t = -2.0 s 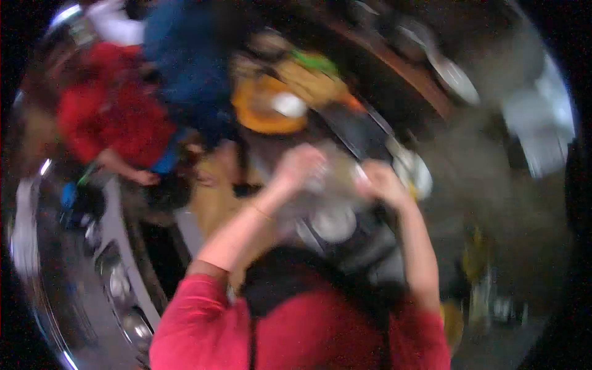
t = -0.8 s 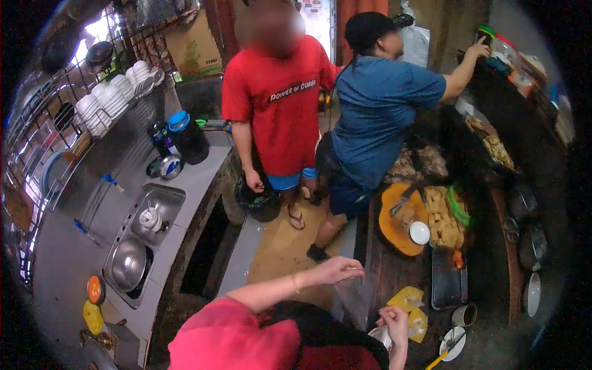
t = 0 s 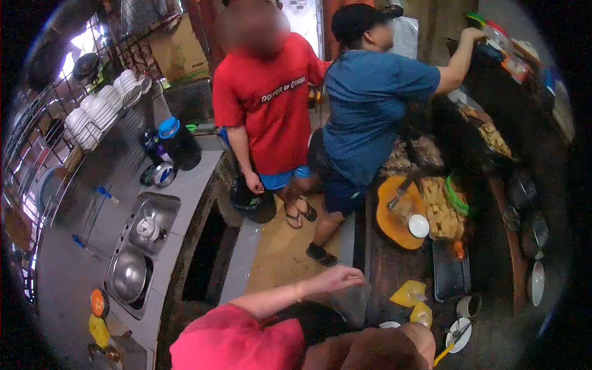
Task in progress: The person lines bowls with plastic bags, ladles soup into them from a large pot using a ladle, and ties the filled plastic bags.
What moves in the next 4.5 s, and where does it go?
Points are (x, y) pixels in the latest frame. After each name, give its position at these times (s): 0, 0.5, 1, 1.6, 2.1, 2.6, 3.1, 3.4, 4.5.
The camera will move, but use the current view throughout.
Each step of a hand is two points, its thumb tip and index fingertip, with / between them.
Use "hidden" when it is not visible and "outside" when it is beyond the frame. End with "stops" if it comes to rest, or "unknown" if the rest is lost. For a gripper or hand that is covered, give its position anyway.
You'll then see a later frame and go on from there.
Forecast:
clear plastic bag: (352, 302) (353, 301) (357, 306) (358, 308) (363, 305) (371, 306) (370, 299) (366, 306) (386, 279)
left hand: (360, 279)/(360, 277) (361, 279)/(361, 277) (367, 286)/(372, 285) (369, 283)/(373, 282) (373, 276)/(375, 274) (370, 300)/(368, 303) (373, 305)/(368, 307) (373, 312)/(365, 313) (382, 253)/(384, 248)
right hand: outside (364, 356)/(350, 352) (376, 304)/(381, 281) (378, 306)/(379, 301) (383, 307)/(382, 305) (381, 305)/(381, 304) (377, 309)/(382, 307) (362, 310)/(372, 309) (389, 302)/(393, 302)

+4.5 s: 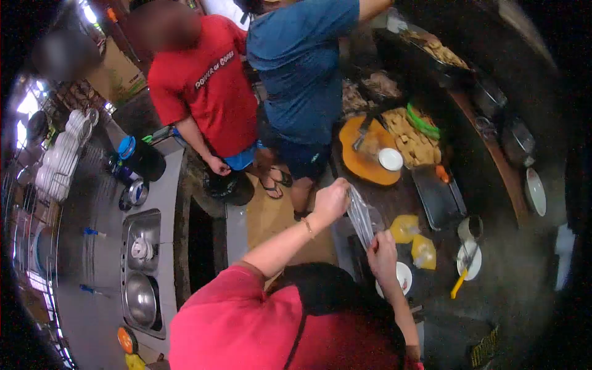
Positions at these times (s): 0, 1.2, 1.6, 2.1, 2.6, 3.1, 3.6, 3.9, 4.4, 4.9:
clear plastic bag: (361, 220) (342, 259) (371, 249) (417, 257) (443, 260) (467, 266) (479, 294) (481, 318) (475, 324) (470, 321)
white bowl with red flower print: (398, 278) (398, 278) (398, 276) (409, 271) (440, 273) (463, 270) (480, 297) (479, 321) (475, 326) (468, 323)
left hand: (347, 194)/(348, 189) (325, 249)/(337, 239) (368, 245)/(377, 234) (409, 278)/(432, 265) (422, 293)/(421, 287) (451, 262)/(450, 262) (480, 277)/(475, 286) (485, 298)/(475, 309) (484, 322)/(483, 314) (483, 314)/(479, 311)
right hand: (373, 244)/(377, 243) (367, 282)/(364, 285) (399, 288)/(402, 288) (414, 285)/(432, 277) (430, 287)/(435, 284) (458, 276)/(469, 272) (469, 288)/(478, 287) (478, 310)/(482, 310) outside outside

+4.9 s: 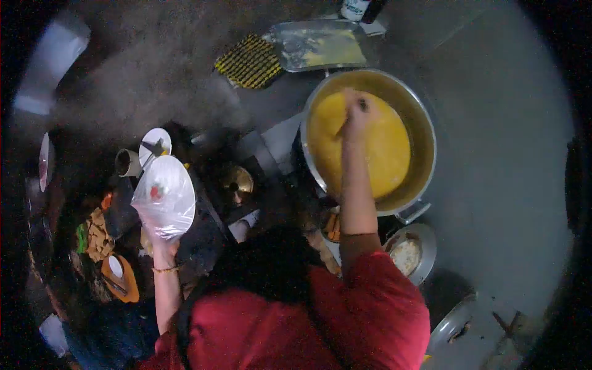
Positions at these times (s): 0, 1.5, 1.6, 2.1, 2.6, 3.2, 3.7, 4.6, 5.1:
clear plastic bag: (164, 199) (250, 135) (255, 136) (316, 125) (341, 107) (281, 120) (335, 121) (293, 111) (321, 121)
white bowl with red flower print: (168, 196) (253, 137) (259, 138) (321, 130) (348, 112) (285, 123) (340, 123) (300, 114) (326, 125)
long-handled metal ladle: (361, 105) (389, 193) (400, 197) (462, 224) (485, 236) (420, 203) (459, 231) (408, 205) (459, 218)
left hand: (142, 197)/(153, 183) (222, 118)/(242, 118) (229, 118)/(247, 119) (302, 107)/(307, 111) (314, 85)/(331, 89) (256, 99)/(268, 102) (319, 104)/(320, 103) (274, 90)/(282, 93) (301, 100)/(309, 106)
right hand: (352, 95)/(353, 100) (454, 215)/(440, 228) (474, 232)/(458, 245) (509, 337)/(490, 341) outside (489, 243)/(472, 256) (494, 364)/(482, 361) (482, 237)/(463, 251) (506, 335)/(491, 336)

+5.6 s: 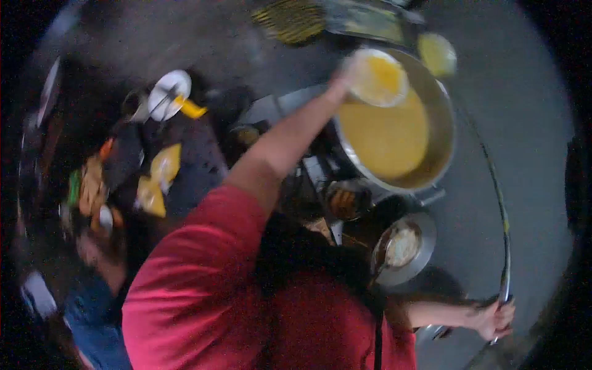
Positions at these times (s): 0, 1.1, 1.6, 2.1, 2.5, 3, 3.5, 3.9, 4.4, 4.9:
clear plastic bag: (375, 78) (129, 168) (111, 164) (115, 157) (122, 151) (117, 161) (141, 217) (167, 232) (173, 216) (167, 221)
white bowl with red flower print: (377, 78) (135, 162) (116, 160) (119, 154) (126, 148) (123, 155) (158, 204) (177, 222) (192, 208) (191, 207)
long-handled metal ladle: (490, 171) (332, 93) stops
small metal spoon: hidden hidden (147, 95) (171, 91) (124, 128) (139, 102) (153, 110) stops
left hand: (358, 54)/(365, 63) (107, 171)/(120, 161) (93, 170)/(104, 161) (98, 164)/(108, 157) (104, 159)/(115, 153) (99, 162)/(108, 153) (124, 202)/(137, 191) (146, 222)/(163, 214) (174, 211)/(164, 204) (162, 225)/(150, 223)
right hand: (513, 320)/(502, 320) (136, 85)/(141, 77) (130, 105)/(135, 100) (165, 87)/(164, 89) (111, 128)/(109, 128) (120, 112)/(124, 104) (112, 204)/(117, 205) (148, 224)/(152, 217) (151, 204)/(159, 202) (154, 215)/(156, 209)

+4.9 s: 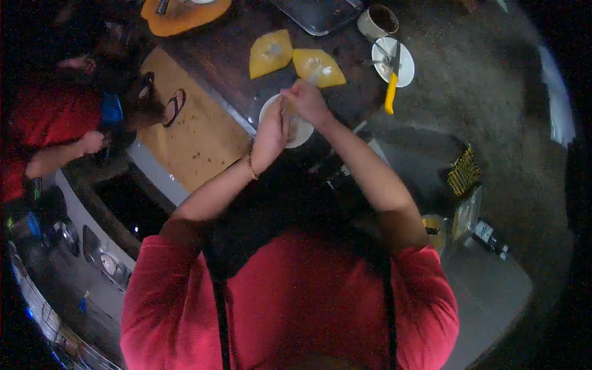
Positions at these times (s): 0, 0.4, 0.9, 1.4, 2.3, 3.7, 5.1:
clear plastic bag: (290, 116) (289, 118) (276, 123) (287, 114) (298, 115) (297, 126) (299, 135)
left hand: (288, 113)/(284, 92) (281, 112)/(285, 107) (268, 125)/(264, 106) (299, 108)/(302, 102) (294, 124)/(300, 123) (286, 113)/(290, 110) (298, 129)/(307, 122)
right hand: (286, 89)/(292, 89) (307, 115)/(316, 91) (276, 127)/(264, 110) (294, 103)/(294, 98) (289, 113)/(296, 120) (298, 133)/(297, 136) (300, 137)/(304, 128)

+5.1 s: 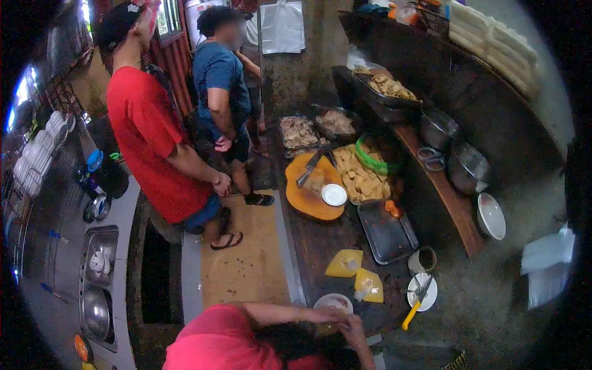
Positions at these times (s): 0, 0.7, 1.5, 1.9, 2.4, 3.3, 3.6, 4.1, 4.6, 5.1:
clear plastic bag: (337, 324) (329, 324) (335, 322) (331, 315) (331, 255) (345, 232) stops
clear plastic bag: hidden hidden hidden hidden hidden hidden hidden (542, 270) (529, 270) (374, 306)
left hand: (340, 319)/(346, 318) (339, 314)/(345, 312) (335, 329)/(338, 328) (346, 307)/(352, 302) (342, 246)/(343, 244) (333, 291)/(333, 290) (319, 284)/(323, 283) (339, 276)/(339, 277) (398, 290)/(402, 285) (376, 289)/(374, 287)
right hand: (338, 325)/(344, 320) (335, 318)/(340, 321) (326, 322)/(334, 311) (339, 312)/(349, 298) (336, 356)/(335, 344) (537, 270)/(544, 267) (542, 263)/(541, 266) (548, 269)/(547, 272) (494, 285)/(495, 288) (337, 337)/(349, 337)

